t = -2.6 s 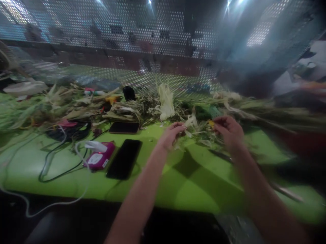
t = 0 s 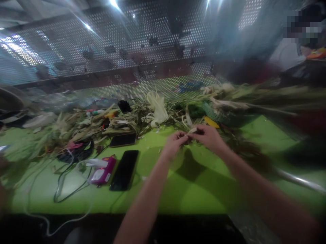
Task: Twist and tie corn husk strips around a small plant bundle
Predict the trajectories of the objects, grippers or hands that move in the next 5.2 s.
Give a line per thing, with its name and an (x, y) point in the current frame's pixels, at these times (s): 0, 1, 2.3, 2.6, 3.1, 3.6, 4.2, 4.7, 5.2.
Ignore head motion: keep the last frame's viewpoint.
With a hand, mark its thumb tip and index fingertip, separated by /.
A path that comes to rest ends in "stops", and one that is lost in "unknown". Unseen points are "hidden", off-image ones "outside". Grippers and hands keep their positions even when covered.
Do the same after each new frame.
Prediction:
left hand: (190, 137)/(188, 137) (189, 136)/(186, 138) (189, 142)/(190, 141) (189, 138)/(186, 136) (185, 138)/(186, 138) (184, 133)/(181, 132) (185, 136)/(187, 135) (188, 136)/(187, 129) (185, 132)/(183, 130)
right hand: (188, 135)/(191, 137) (192, 135)/(190, 137) (191, 137)/(189, 139) (192, 133)/(193, 134) (190, 138)/(188, 140) (188, 137)/(188, 136) (189, 139)/(186, 142) (189, 135)/(190, 134) (190, 136)/(189, 138)

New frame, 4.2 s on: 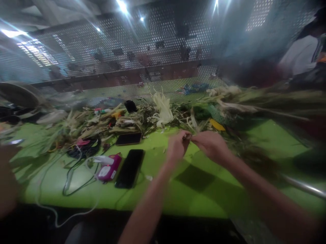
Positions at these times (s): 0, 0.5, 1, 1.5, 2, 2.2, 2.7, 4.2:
small pale corn husk bundle: (191, 137) (194, 134) (192, 132) (193, 132) (194, 131) (194, 131) (194, 131) (194, 133)
right hand: (195, 140)/(191, 143) (195, 136)/(196, 136) (195, 137)/(194, 139) (191, 136)/(193, 133) (194, 132)/(197, 133) (192, 135)/(196, 135) (192, 135)/(194, 136) (192, 136)/(198, 140)

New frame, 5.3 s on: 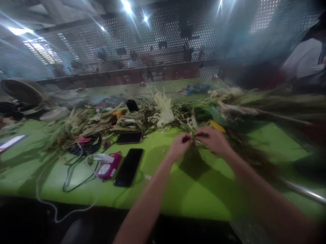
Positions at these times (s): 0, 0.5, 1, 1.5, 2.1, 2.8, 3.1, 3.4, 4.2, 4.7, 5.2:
left hand: (192, 142)/(192, 140) (194, 139)/(191, 139) (192, 138)/(189, 138) (189, 142)/(189, 139) (188, 139)/(192, 138) (188, 140)/(191, 138) (187, 139)/(191, 138) (188, 139)/(190, 138) (185, 139)/(184, 139) (189, 133)/(185, 137) (190, 138)/(186, 136)

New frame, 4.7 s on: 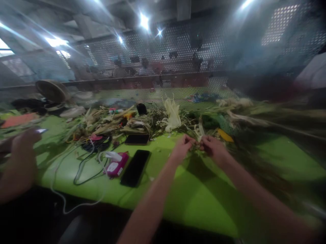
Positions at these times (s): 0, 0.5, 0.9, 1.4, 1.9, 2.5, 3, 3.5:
left hand: (196, 139)/(191, 142) (197, 144)/(192, 142) (196, 144)/(194, 143) (195, 143)/(194, 141) (195, 144)/(194, 142) (194, 144)/(194, 142) (194, 148)/(195, 146) (196, 149)/(196, 146)
right hand: (201, 139)/(204, 142) (201, 139)/(204, 143) (200, 140)/(203, 143) (199, 142)/(201, 144) (199, 146)/(198, 145) (199, 143)/(199, 146) (203, 148)/(203, 149) (203, 144)/(203, 145)

